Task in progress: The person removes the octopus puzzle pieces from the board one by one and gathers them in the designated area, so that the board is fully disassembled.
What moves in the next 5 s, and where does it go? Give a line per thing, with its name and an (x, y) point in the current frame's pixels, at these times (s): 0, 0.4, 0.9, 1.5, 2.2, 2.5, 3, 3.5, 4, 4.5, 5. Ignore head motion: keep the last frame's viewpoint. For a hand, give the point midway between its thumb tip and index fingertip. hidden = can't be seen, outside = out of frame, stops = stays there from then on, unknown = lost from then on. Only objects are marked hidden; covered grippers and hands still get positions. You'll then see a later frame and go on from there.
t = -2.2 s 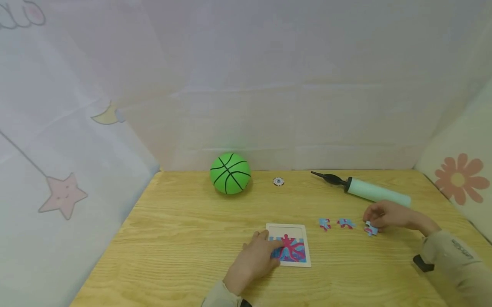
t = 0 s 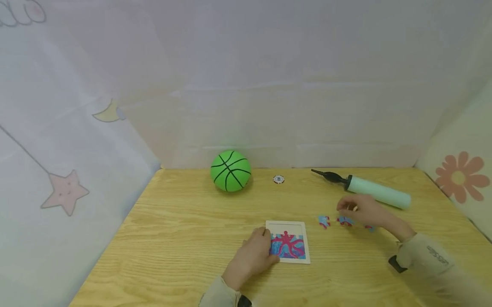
right hand: (332, 212) (292, 218) (268, 229) (264, 233) stops

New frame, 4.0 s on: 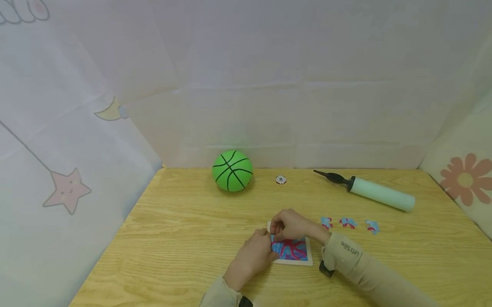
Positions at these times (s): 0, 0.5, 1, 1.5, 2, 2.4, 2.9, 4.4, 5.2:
blue puzzle piece with pink tentacle: (277, 242) (277, 242) (276, 241) (277, 240) (282, 236) (301, 228) (316, 236) (332, 244) (330, 245)
right hand: (268, 237) (267, 237) (266, 236) (265, 237) (270, 229) (288, 222) (305, 229) (318, 237) (311, 231)

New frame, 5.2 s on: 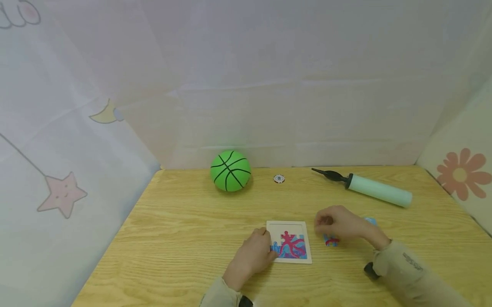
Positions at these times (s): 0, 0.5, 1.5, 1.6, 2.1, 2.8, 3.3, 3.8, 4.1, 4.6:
right hand: (309, 230) (284, 232) (276, 234) (276, 235) (278, 236) (279, 236) (279, 235) (278, 234) (278, 232) (280, 228)

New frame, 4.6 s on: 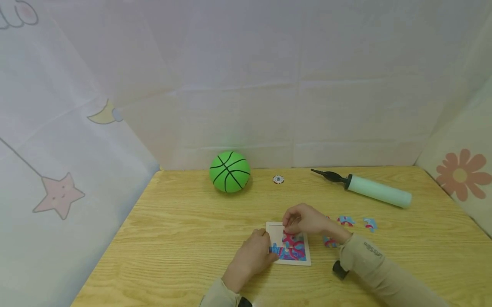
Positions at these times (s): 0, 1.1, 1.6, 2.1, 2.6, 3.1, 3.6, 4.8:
mostly pink octopus body puzzle piece: (290, 239) (330, 233) (348, 242) (355, 246) (354, 245) (353, 239) stops
right hand: (279, 229) (321, 223) (340, 230) (342, 234) (340, 233) (340, 233) (319, 227) (284, 235)

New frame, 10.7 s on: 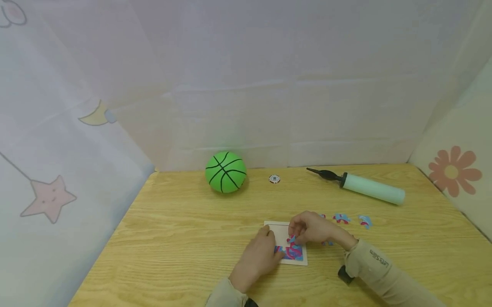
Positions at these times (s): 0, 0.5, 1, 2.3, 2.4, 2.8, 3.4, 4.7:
blue and pink edge puzzle piece: (294, 241) (294, 242) (294, 240) (342, 232) (348, 232) (369, 242) stops
right hand: (287, 239) (287, 238) (288, 237) (333, 226) (339, 227) (357, 235) (361, 237) (322, 230)

